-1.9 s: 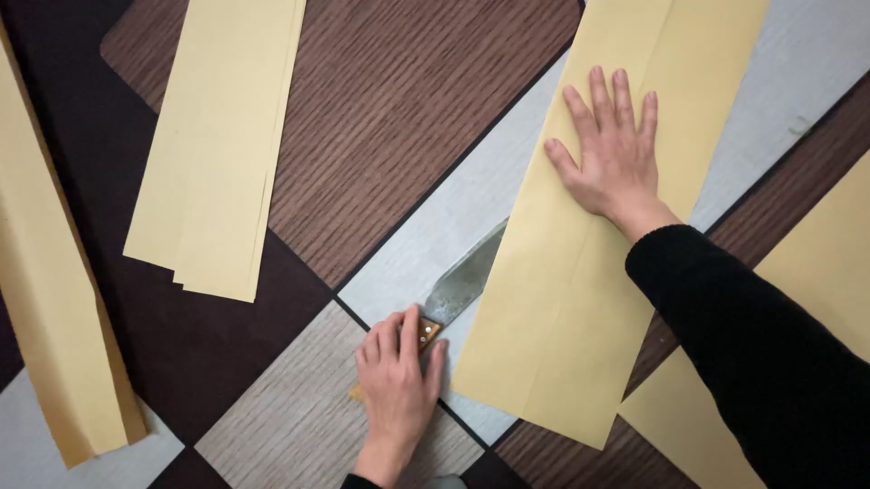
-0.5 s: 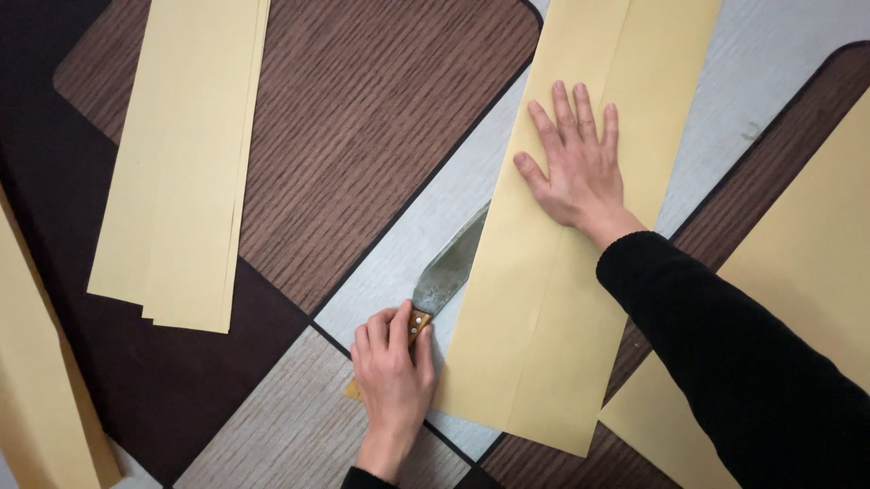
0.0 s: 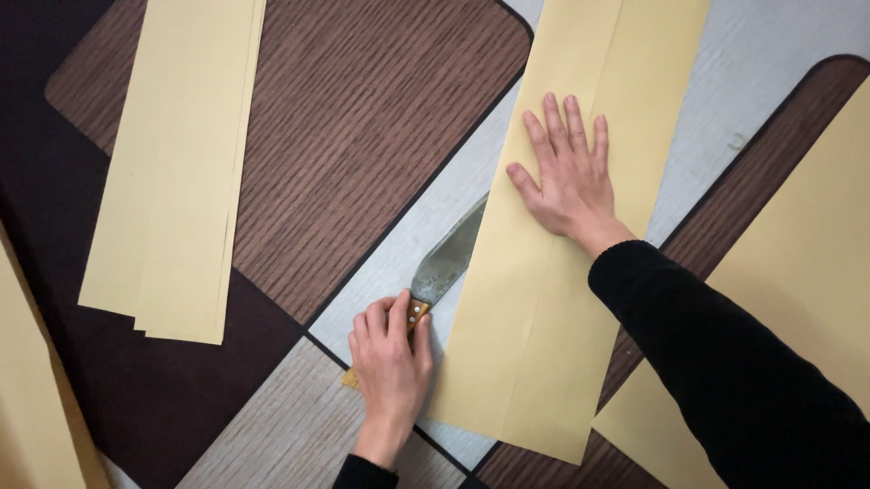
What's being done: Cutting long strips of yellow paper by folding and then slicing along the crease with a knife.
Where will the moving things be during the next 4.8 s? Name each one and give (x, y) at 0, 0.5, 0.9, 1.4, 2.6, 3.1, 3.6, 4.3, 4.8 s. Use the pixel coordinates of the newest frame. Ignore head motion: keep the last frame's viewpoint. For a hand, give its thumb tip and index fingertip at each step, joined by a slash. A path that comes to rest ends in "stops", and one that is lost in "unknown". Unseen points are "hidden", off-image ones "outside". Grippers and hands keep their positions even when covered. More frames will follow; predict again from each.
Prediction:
knife with wooden handle: (431, 281) (437, 259) (441, 243) (448, 217) (457, 168) (462, 143) (468, 114) (477, 77) (486, 48)
left hand: (426, 317)/(405, 289) (433, 296)/(414, 266) (440, 275)/(422, 251) (445, 251)/(428, 226) (455, 196)/(437, 171) (460, 170)/(443, 143) (465, 141)/(448, 112) (477, 101)/(461, 70) (484, 73)/(469, 39)
right hand: (513, 166)/(533, 112) (517, 164)/(544, 107) (514, 166)/(541, 110) (513, 164)/(543, 107) (512, 161)/(543, 103) (512, 158)/(543, 99) (513, 154)/(545, 91) stops

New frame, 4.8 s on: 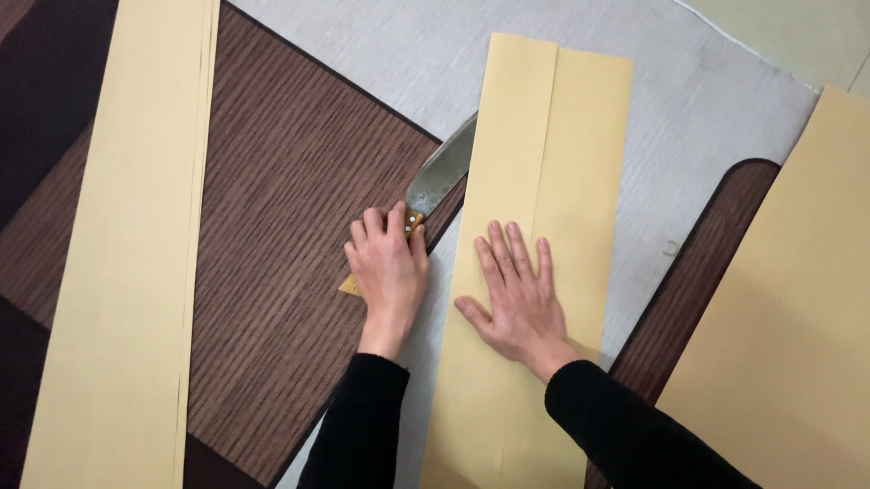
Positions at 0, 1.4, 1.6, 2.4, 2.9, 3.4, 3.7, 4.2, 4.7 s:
knife with wooden handle: (427, 192) (430, 133) (432, 127) (366, 248) (369, 336) stops
narrow yellow paper strip: (483, 310) (483, 310) (483, 310) (483, 310) (493, 298) (494, 316) (504, 360) (463, 383) (226, 412)
left hand: (422, 234)/(404, 209) (426, 174)/(406, 151) (427, 170)/(409, 147) (369, 290)/(344, 265) outside outside outside outside unknown
right hand: (457, 302)/(479, 241) (447, 307)/(470, 245) (447, 307)/(471, 245) (464, 296)/(476, 255) (485, 287)/(503, 296) (493, 416)/(510, 354) (522, 452)/(535, 411) (499, 412)/(502, 372) (243, 432)/(266, 372)

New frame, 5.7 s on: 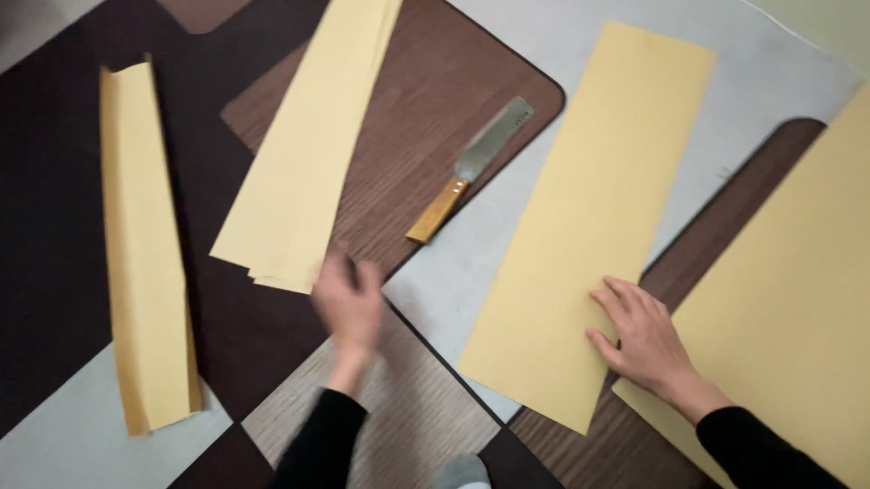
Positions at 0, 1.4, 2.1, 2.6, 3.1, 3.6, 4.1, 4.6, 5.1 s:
wide yellow paper strip: (595, 211) (544, 201) (544, 192) (542, 198) (544, 199) stops
left hand: (365, 266)/(343, 257) (556, 340)/(551, 289) (510, 345)/(520, 298) stops
right hand: (590, 332)/(593, 293) (549, 280)/(556, 283) (557, 269)/(567, 273) (557, 271)/(567, 276) (559, 271)/(568, 277) (560, 271)/(568, 278) stops

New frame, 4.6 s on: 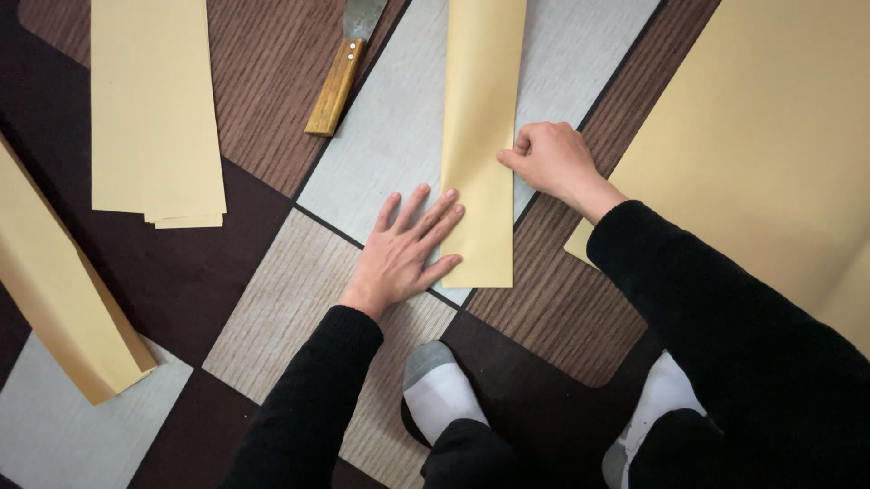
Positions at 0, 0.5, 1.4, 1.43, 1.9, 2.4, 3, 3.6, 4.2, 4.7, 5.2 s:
wide yellow paper strip: (483, 71) (483, 73) (483, 73) (484, 73) (480, 71) (481, 72) (480, 74) (480, 70) (483, 80) (488, 93) (485, 90)
left hand: (460, 257)/(464, 205) (461, 259)/(465, 206) (462, 259)/(466, 207) (462, 259)/(465, 207) (461, 261)/(465, 208) (459, 266)/(462, 216) (455, 248)/(458, 201) (430, 303)/(466, 267) (440, 251)/(447, 220) (446, 261)/(455, 215) (444, 261)/(454, 215)
right hand: (506, 156)/(522, 163) (504, 156)/(523, 165) (503, 160)/(525, 166) (503, 160)/(525, 166) (496, 167)/(518, 168) (451, 220)/(436, 194) (452, 182)/(433, 150) (458, 170)/(435, 144) (454, 192)/(433, 161) (464, 203)/(441, 176) (460, 143)/(441, 115)

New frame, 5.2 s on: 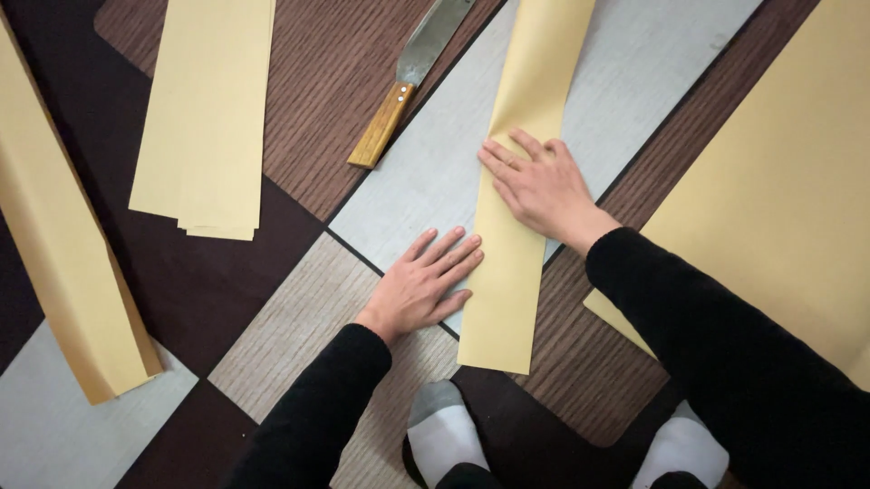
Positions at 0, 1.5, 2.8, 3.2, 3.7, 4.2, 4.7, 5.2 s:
wide yellow paper strip: (526, 136) (523, 113) (520, 121) (521, 125) (517, 128) (515, 127) (517, 135) (514, 139)
left hand: (470, 295)/(484, 251) (486, 205)/(495, 152) (483, 216)/(491, 163) (482, 215)/(492, 163) (479, 214)/(486, 162) (478, 209)/(485, 160) (478, 220)/(486, 168) (472, 224)/(483, 176)
right hand: (495, 182)/(479, 153) (491, 139)/(479, 106) (484, 110)/(486, 66) (485, 78)/(492, 33) (489, 20)/outside outside outside outside

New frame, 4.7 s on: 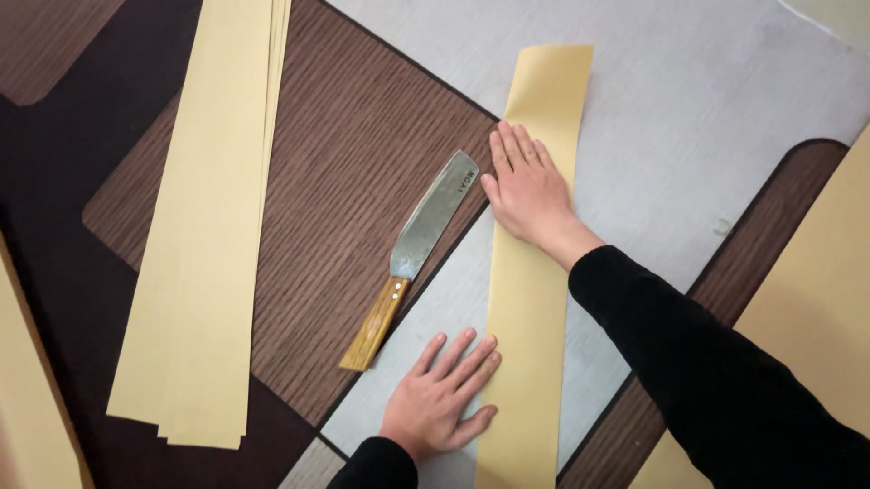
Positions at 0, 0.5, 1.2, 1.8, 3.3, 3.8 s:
wide yellow paper strip: (526, 312) (523, 314) (521, 309) (522, 306) (522, 299) (541, 246)
left hand: (492, 409)/(497, 350) (485, 410)/(493, 354) (483, 405)/(490, 351) (485, 403)/(492, 347) outside/(526, 446) (516, 457)/(490, 397)
right hand: (485, 176)/(498, 131) (487, 144)/(499, 103) (490, 115)/(498, 75) (480, 147)/(495, 105) (529, 344)/(550, 300) (537, 371)/(538, 344)

